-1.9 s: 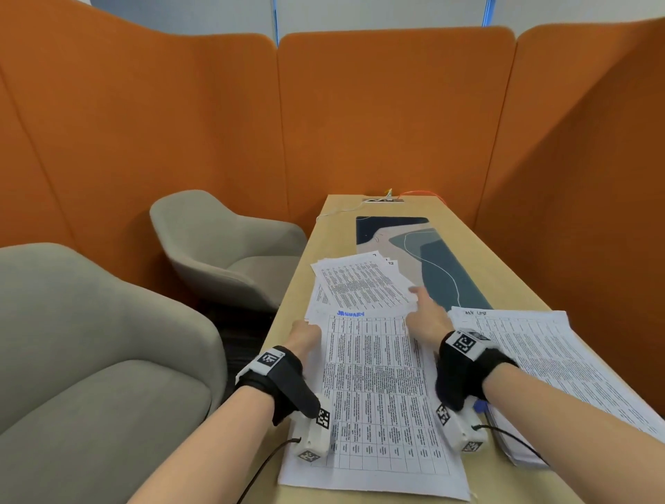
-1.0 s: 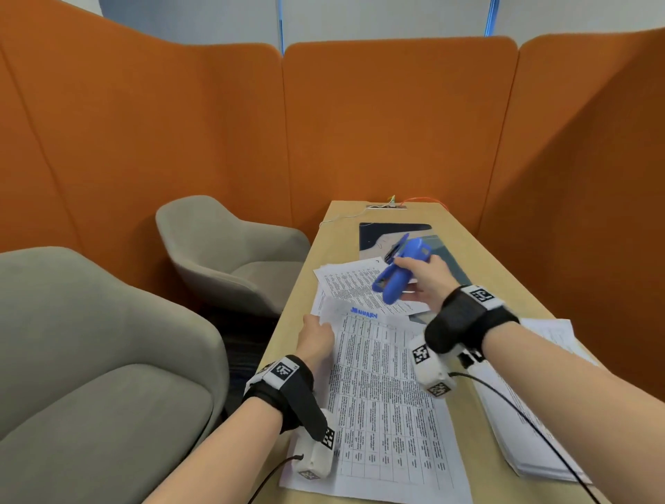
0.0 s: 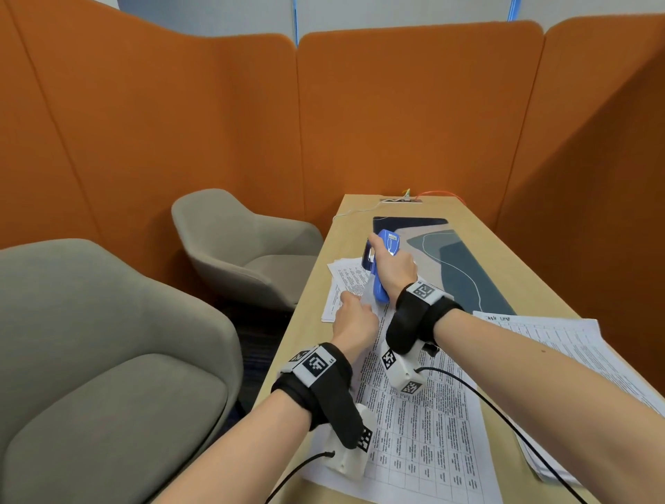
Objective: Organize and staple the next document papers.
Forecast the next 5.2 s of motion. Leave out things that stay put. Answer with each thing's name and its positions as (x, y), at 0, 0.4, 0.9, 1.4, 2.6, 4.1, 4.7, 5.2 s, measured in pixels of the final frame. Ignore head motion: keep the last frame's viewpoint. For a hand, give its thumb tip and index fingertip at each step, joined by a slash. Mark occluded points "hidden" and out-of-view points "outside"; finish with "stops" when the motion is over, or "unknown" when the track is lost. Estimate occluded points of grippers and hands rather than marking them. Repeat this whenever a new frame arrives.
blue stapler: (383, 265) (379, 264) (380, 256) (406, 240) (622, 388) (549, 343) (507, 321) (443, 384)
printed document with blue heading: (418, 414) (419, 413) (423, 409) (400, 378) (566, 380) stops
printed document with numbered pages: (350, 283) (350, 283) (350, 283) (350, 283) (390, 286) (375, 288) (398, 400) (395, 423)
left hand: (363, 301)/(357, 298) (363, 303)/(353, 297) (386, 292)/(379, 300) (351, 296)/(354, 284) (373, 311)/(372, 310) (349, 286)/(345, 288) (392, 398)/(380, 384) (337, 356)/(332, 321)
right hand: (374, 234)/(376, 262) (368, 231)/(372, 259) (367, 231)/(372, 259) (411, 205)/(406, 236) (581, 353)/(606, 379) (527, 294)/(515, 322) (498, 278)/(482, 304) (419, 341)/(410, 366)

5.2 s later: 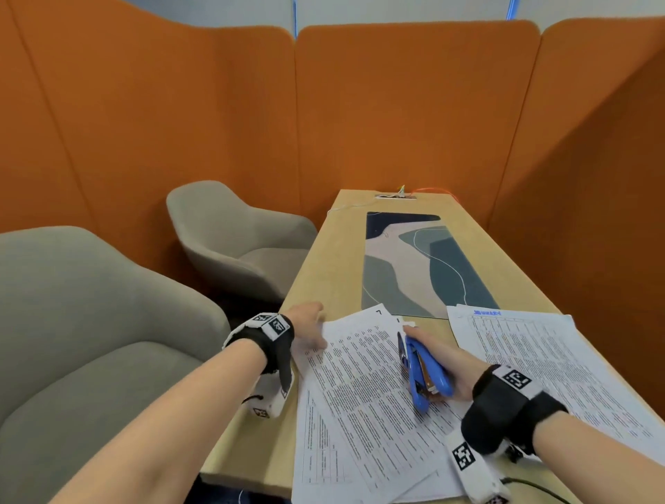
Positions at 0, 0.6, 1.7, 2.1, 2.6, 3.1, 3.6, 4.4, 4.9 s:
blue stapler: (422, 370) (420, 372) (354, 339) (346, 334) (352, 339) (347, 330) (343, 318) (414, 352) (404, 340)
left hand: (323, 344)/(320, 311) (335, 331)/(329, 325) (344, 387)/(323, 325) (344, 388)/(324, 325) (358, 385)/(321, 322) (357, 385)/(322, 322) (356, 386)/(323, 321) (381, 347)/(373, 329) (389, 359)/(363, 315)
right hand: (401, 329)/(392, 353) (401, 331)/(394, 354) (348, 342)/(357, 330) (343, 335)/(349, 334) (349, 337)/(361, 336) (352, 328)/(358, 327) (343, 313)/(348, 319) (415, 348)/(421, 348) (408, 339)/(414, 341)

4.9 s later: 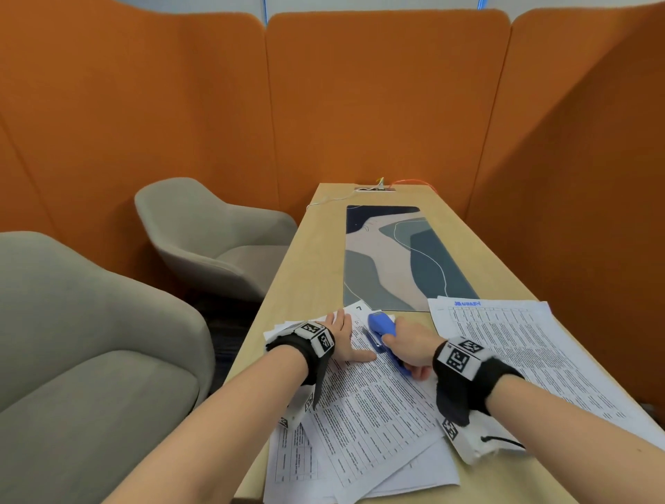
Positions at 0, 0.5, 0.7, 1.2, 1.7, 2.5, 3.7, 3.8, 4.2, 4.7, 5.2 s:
blue stapler: (386, 337) (380, 326) (374, 321) (377, 329) (374, 327) (370, 322) (374, 306) (375, 307) (384, 314) (395, 319) (408, 327)
printed document with numbered pages: (359, 405) (361, 404) (358, 403) (355, 407) (354, 400) (345, 408) (352, 394) stops
left hand: (371, 356)/(344, 312) (371, 358)/(345, 312) (372, 359)/(346, 314) (369, 367)/(337, 313) (371, 371)/(338, 309) (376, 368)/(339, 310) (365, 308)/(361, 309) (361, 304)/(359, 302) (365, 317)/(359, 300) (356, 292)/(359, 289) (335, 246)/(334, 251)
right hand: (390, 335)/(396, 336) (384, 324)/(388, 330) (385, 323)/(383, 321) (374, 332)/(383, 341) (375, 326)/(386, 321) (370, 325)/(382, 323) (369, 302)/(380, 303) (371, 306)/(381, 305) (381, 310)/(390, 311) (397, 316)/(406, 316) (406, 322)/(415, 327)

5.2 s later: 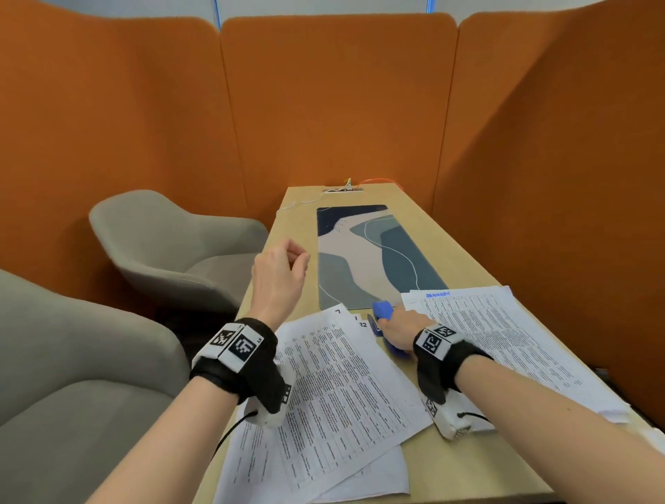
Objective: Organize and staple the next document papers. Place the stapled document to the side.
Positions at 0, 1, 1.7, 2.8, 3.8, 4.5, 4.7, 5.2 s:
blue stapler: (386, 324) (443, 336) (443, 336) (389, 316) (376, 307) stops
printed document with numbered pages: (327, 400) (327, 400) (327, 400) (334, 398) (316, 226) (302, 265) stops
left hand: (308, 251)/(307, 257) outside outside (312, 358)/(298, 319) (265, 214)/(262, 207) (257, 228)/(209, 186) (254, 213)/(247, 170) (247, 219)/(223, 189)
right hand: (383, 319)/(392, 323) outside outside (389, 331)/(384, 335) (358, 224)/(358, 211) (344, 224)/(346, 216) (349, 210)/(347, 204) (349, 234)/(349, 223)

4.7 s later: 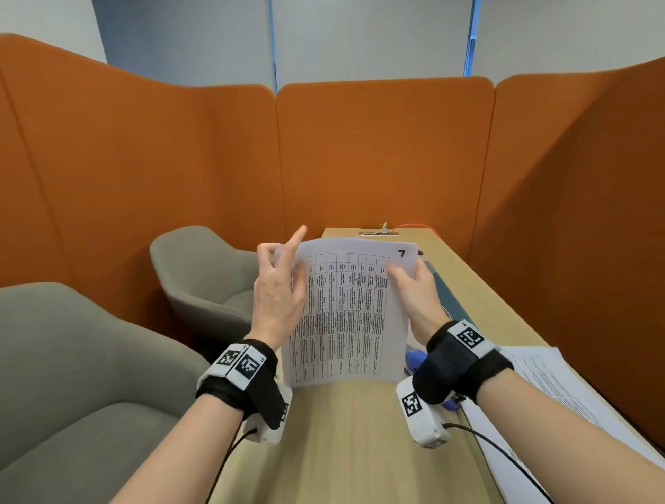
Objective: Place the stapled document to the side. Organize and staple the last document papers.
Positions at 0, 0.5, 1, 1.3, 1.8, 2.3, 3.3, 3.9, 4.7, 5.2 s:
blue stapler: (416, 361) (416, 361) (416, 361) (416, 361) (416, 361) (414, 373) (327, 301) (321, 302) (322, 300) (474, 366)
printed document with numbered pages: (346, 312) (341, 311) (344, 311) (361, 403) (360, 432) (362, 429) (377, 434) (384, 437) (367, 437) (390, 344)
left hand: (300, 260)/(298, 223) (293, 264)/(275, 237) (292, 275)/(292, 270) (308, 345)/(321, 348) (299, 373)/(294, 370) (297, 367)/(293, 363) (322, 336)/(321, 332) (337, 329)/(330, 325) (323, 369)/(315, 346) (343, 312)/(339, 296)
right hand: (388, 261)/(386, 255) (386, 284)/(387, 273) (391, 302)/(385, 284) (408, 375)/(392, 361) (403, 382)/(401, 385) (423, 345)/(430, 350) (325, 284)/(326, 298) (323, 269)/(326, 291) (328, 263)/(329, 285) (451, 316)/(435, 338)

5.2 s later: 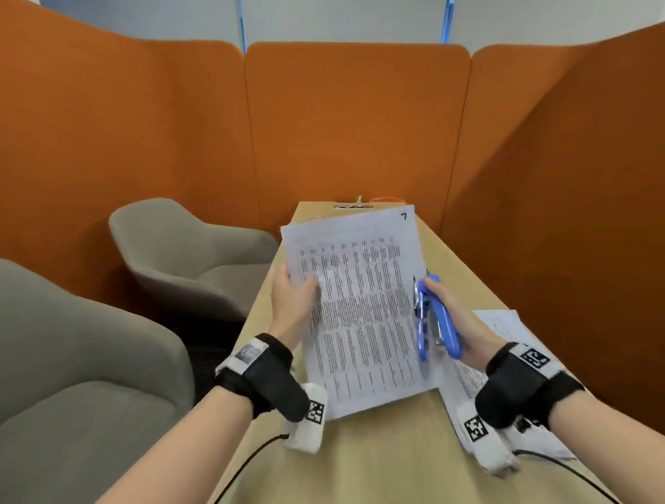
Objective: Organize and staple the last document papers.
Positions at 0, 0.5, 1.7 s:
blue stapler: (436, 317) (586, 383) (404, 327)
printed document with numbered pages: (361, 309) (523, 392) (505, 357)
left hand: (315, 279)/(311, 263) (465, 340)/(441, 331) (318, 318)/(323, 300)
right hand: (420, 280)/(404, 302) (556, 350)/(570, 384) (388, 327)/(400, 321)

